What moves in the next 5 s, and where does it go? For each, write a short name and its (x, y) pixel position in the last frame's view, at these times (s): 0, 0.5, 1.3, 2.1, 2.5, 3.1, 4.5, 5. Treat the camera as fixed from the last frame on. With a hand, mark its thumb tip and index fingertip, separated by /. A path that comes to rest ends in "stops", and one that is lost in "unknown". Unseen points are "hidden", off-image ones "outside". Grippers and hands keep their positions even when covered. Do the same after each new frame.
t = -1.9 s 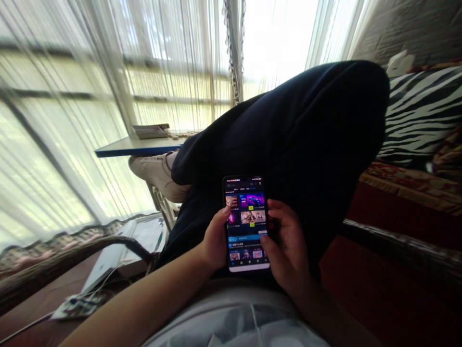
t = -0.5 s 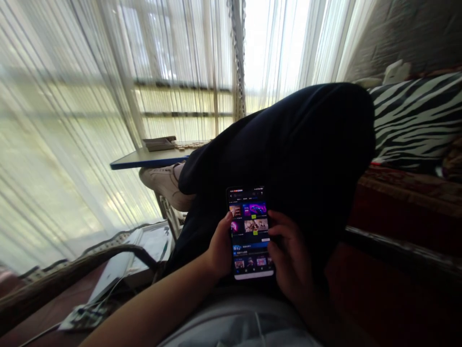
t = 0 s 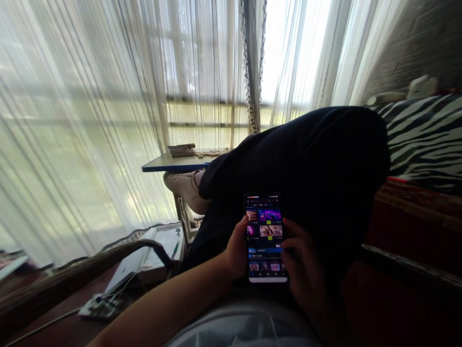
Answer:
right hand: (284, 250)/(282, 248) (287, 251)/(281, 250) (286, 253)/(278, 259) (282, 258)/(274, 257) (282, 257)/(277, 258) (284, 254)/(271, 243) stops

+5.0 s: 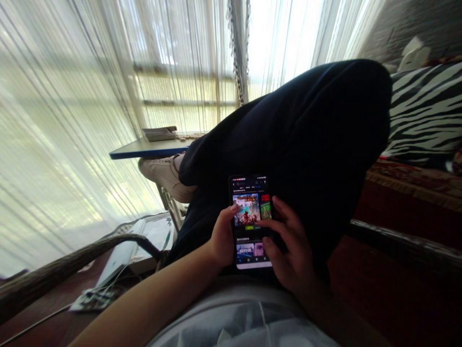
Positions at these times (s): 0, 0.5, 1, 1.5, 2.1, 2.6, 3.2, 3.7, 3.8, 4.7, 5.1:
right hand: (265, 238)/(259, 225) (263, 241)/(258, 220) (269, 238)/(281, 207) (260, 243)/(262, 219) (259, 245)/(269, 212) (260, 244)/(266, 213) (266, 245)/(279, 209) (261, 247)/(257, 221) (262, 248)/(260, 221) (263, 244)/(265, 216) (261, 248)/(261, 221)

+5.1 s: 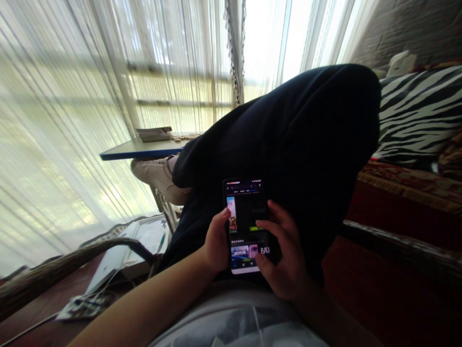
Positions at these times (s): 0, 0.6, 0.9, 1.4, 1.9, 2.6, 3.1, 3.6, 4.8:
right hand: (256, 250)/(256, 224) (260, 248)/(257, 241) (260, 245)/(254, 228) (260, 245)/(256, 227) (262, 246)/(254, 248) (260, 245)/(261, 220) (259, 245)/(255, 229) (261, 248)/(264, 252) (260, 245)/(257, 238)

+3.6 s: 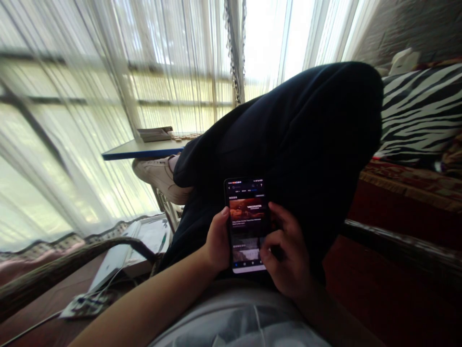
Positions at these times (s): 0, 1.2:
right hand: (262, 247)/(265, 252) (261, 244)/(258, 237)

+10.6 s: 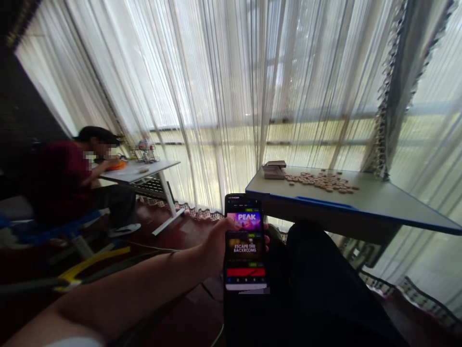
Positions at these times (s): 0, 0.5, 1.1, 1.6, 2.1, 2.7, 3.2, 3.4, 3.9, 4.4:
black smartphone: (245, 242) (242, 244) (292, 245) (426, 265) (409, 267) (367, 247) (360, 244) (358, 244) (285, 275) (285, 288)
left hand: (240, 230)/(262, 227) (239, 212)/(264, 219) (302, 227)/(305, 213) outside (397, 221)/(460, 243) (338, 205)/(403, 219) (339, 206)/(383, 215) (342, 208)/(387, 220) (259, 248)/(286, 239) (278, 282)/(270, 266)

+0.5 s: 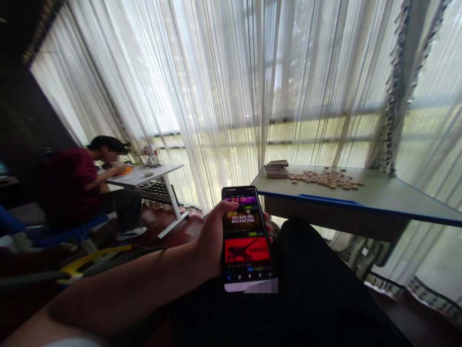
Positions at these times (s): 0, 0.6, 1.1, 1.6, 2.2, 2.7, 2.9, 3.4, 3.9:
black smartphone: (245, 238) (295, 238) (429, 252) (412, 256) (371, 239) (364, 237) (363, 237) (289, 270) (290, 283)
left hand: (241, 207)/(267, 214) (303, 220)/(306, 207) outside (396, 209)/outside (339, 199)/(406, 209) (340, 199)/(386, 207) (343, 201)/(390, 211) (262, 242)/(290, 234) (283, 277)/(275, 262)

